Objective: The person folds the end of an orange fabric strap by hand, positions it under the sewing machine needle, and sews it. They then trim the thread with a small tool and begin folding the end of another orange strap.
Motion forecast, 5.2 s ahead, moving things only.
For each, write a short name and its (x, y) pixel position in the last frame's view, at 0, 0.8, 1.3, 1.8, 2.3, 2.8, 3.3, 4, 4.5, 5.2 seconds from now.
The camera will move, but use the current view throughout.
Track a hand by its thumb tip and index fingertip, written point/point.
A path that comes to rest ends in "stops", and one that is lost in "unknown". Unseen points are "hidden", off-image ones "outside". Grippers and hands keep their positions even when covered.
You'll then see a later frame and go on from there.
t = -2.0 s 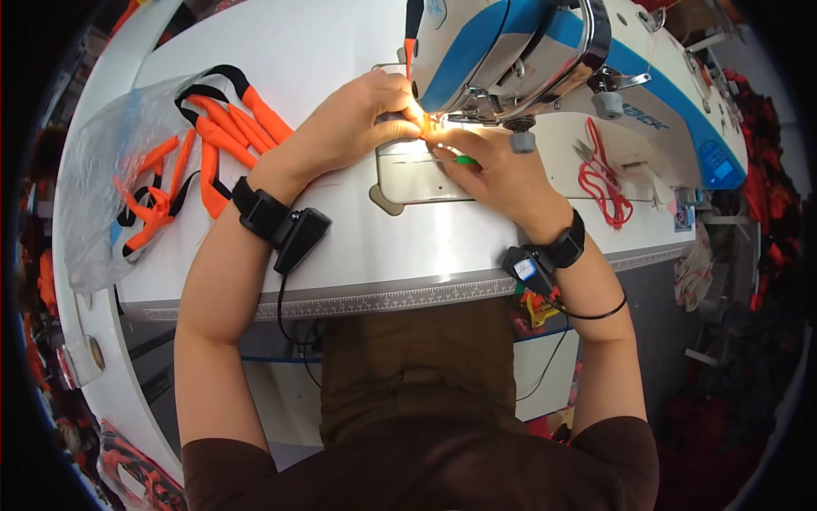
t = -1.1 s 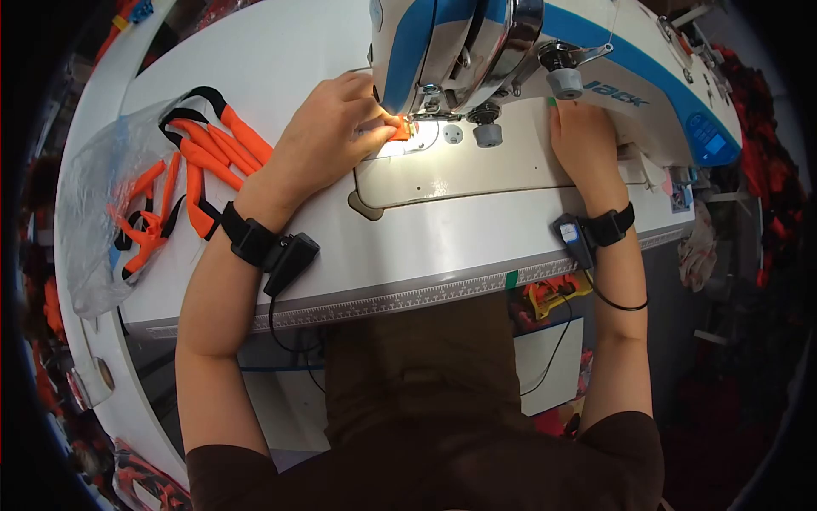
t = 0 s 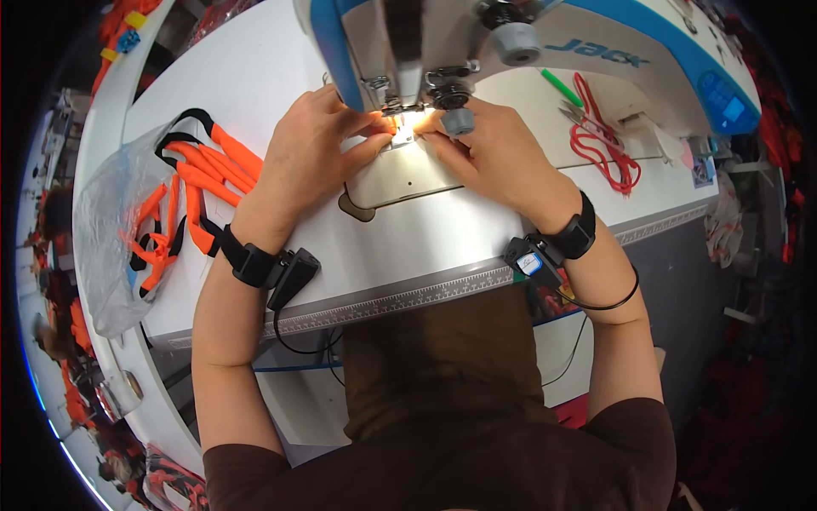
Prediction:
left hand: (381, 138)/(378, 126) (384, 128)/(373, 115) (382, 132)/(361, 123) (379, 139)/(366, 121) (378, 137)/(358, 123) (378, 137)/(357, 123) (377, 137)/(357, 123) (378, 137)/(359, 123) (378, 137)/(361, 121) (371, 140)/(377, 127)
right hand: (441, 137)/(445, 135) (514, 159)/(504, 126) (442, 181)/(420, 157) (445, 175)/(425, 153) stops

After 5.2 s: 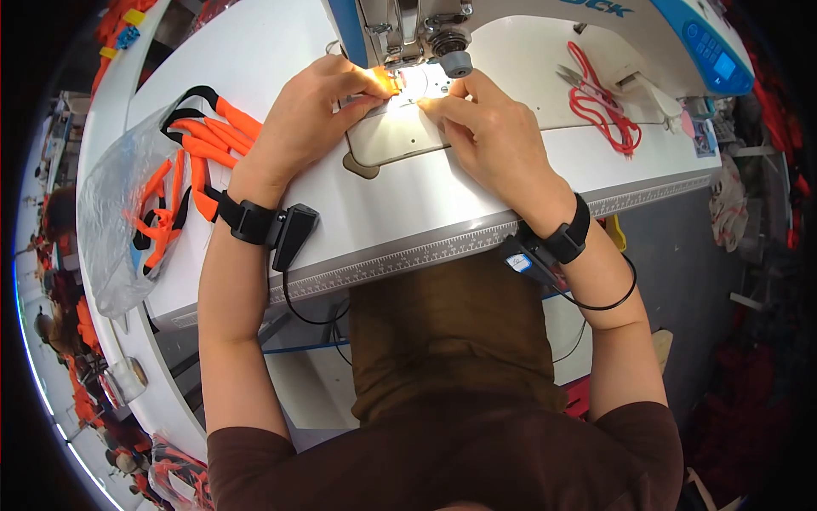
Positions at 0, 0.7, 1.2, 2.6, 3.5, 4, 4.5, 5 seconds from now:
green-handled awl: hidden hidden hidden (485, 115) (513, 90) (528, 77) stops
left hand: (373, 100)/(379, 88) (372, 106)/(380, 94) (374, 103)/(379, 89) (351, 92)/(373, 81) (374, 111)/(380, 100) stops
right hand: (448, 118)/(428, 108) (448, 113)/(430, 105) (457, 110)/(437, 97) (458, 104)/(445, 96) (500, 70)/(488, 46) (423, 117)/(409, 102) (422, 117)/(404, 103) (426, 118)/(410, 102)

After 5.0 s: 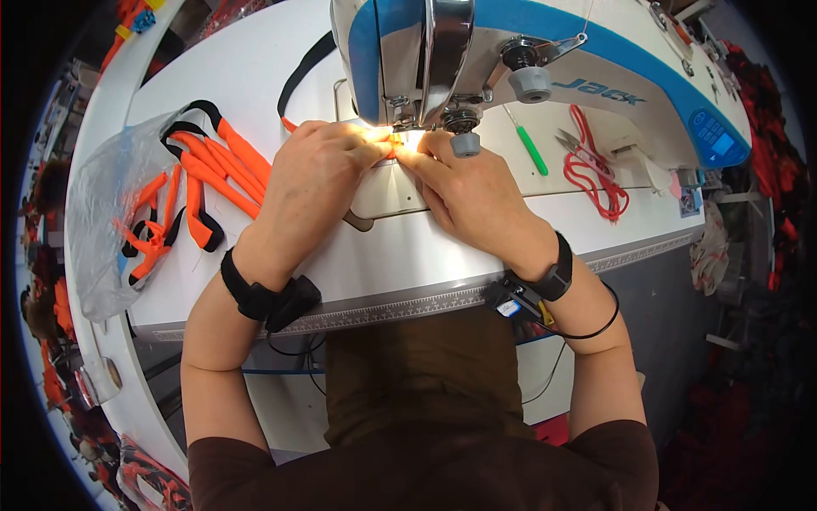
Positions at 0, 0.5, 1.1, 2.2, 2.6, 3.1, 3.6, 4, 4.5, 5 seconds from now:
orange and black strap: (389, 146) (390, 141) (387, 143) (387, 140) (387, 140) (380, 142) (378, 141) (376, 140) (372, 139) (362, 137)
left hand: (372, 164)/(386, 147) (379, 159)/(391, 141) (385, 156)/(383, 143) (390, 152)/(383, 137) (385, 153)/(381, 138) (394, 151)/(377, 133) (396, 150)/(382, 130) (392, 149)/(382, 129) (386, 146)/(372, 131) (385, 142)/(371, 128)
right hand: (425, 178)/(412, 161) (471, 146)/(466, 122) (464, 156)/(461, 152) (453, 160)/(455, 161) (453, 163)/(448, 159) (458, 161)/(451, 158) (467, 158)/(459, 157) stops

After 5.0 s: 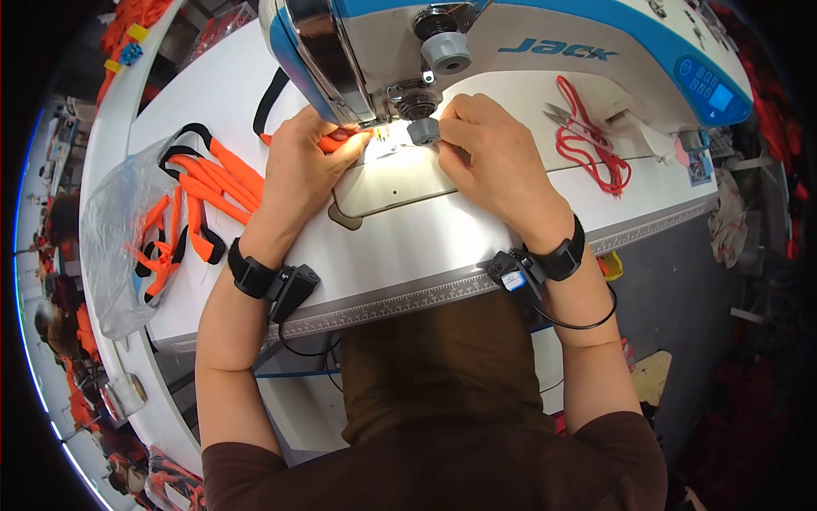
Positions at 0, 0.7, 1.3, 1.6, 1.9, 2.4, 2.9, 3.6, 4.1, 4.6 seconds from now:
orange and black strap: (342, 138) (339, 137) (361, 171) (368, 172) (371, 174) (372, 172) (371, 173) (372, 174) (354, 210) (397, 355)
left hand: (364, 140)/(350, 128) (357, 140)/(352, 124) (353, 178)/(352, 159) (358, 180)/(366, 148) (359, 179)/(368, 140) (358, 182)/(364, 146) (359, 178)/(364, 145) (367, 179)/(364, 145) (353, 252)/(338, 241) (401, 388)/(428, 384)
right hand: (448, 143)/(440, 143) (460, 130)/(449, 124) (479, 115)/(469, 98) (431, 154)/(428, 151) (420, 157)/(419, 156) (432, 163)/(396, 144) (432, 164)/(397, 146) (432, 160)/(409, 153) (512, 121)/(512, 113) (462, 223)/(428, 189)

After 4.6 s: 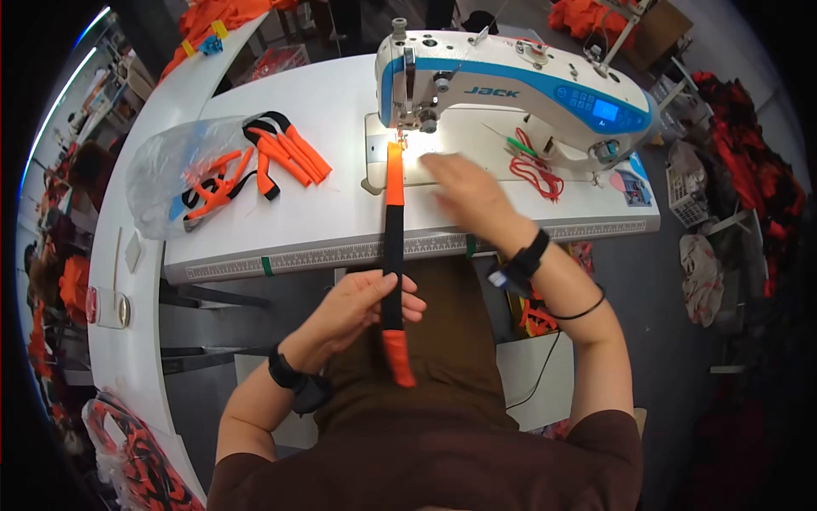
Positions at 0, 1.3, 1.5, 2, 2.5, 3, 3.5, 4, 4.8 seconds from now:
orange and black strap: (393, 249) (396, 205) (396, 202) (396, 202) (397, 197) (395, 186) (395, 180) (396, 178) (395, 172)
left hand: (392, 272)/(410, 287) (396, 190)/(395, 155) (397, 190)/(394, 155) (397, 191)/(396, 156) (398, 191)/(395, 155) stops
right hand: (444, 188)/(427, 158) (409, 235)/(391, 214) (408, 236)/(391, 215) unknown

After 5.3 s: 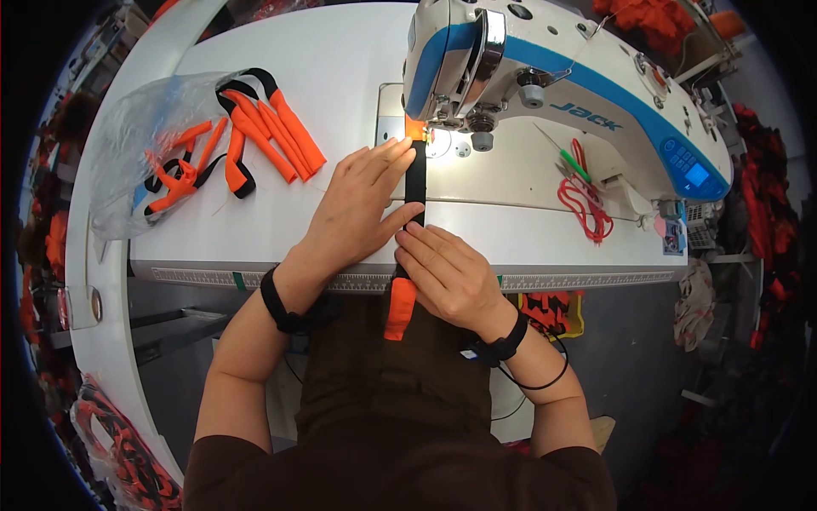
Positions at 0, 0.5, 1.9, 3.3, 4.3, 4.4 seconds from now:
orange and black strap: (415, 183) (415, 185) (506, 299) hidden hidden hidden
orange and black strap: (250, 111) (250, 111) (250, 111) (379, 244) (380, 217) (383, 219)
orange and black strap: (266, 78) (266, 78) (266, 78) (383, 151) (250, 58) (231, 54)
left hand: (413, 205)/(413, 151) (414, 205)/(413, 150) (287, 180)/(281, 157) (289, 150)/(322, 140) (193, 100)/(186, 87) (162, 117)/(167, 99)
right hand: (413, 268)/(407, 251) (413, 270)/(407, 251) (569, 312)/(560, 314) unknown

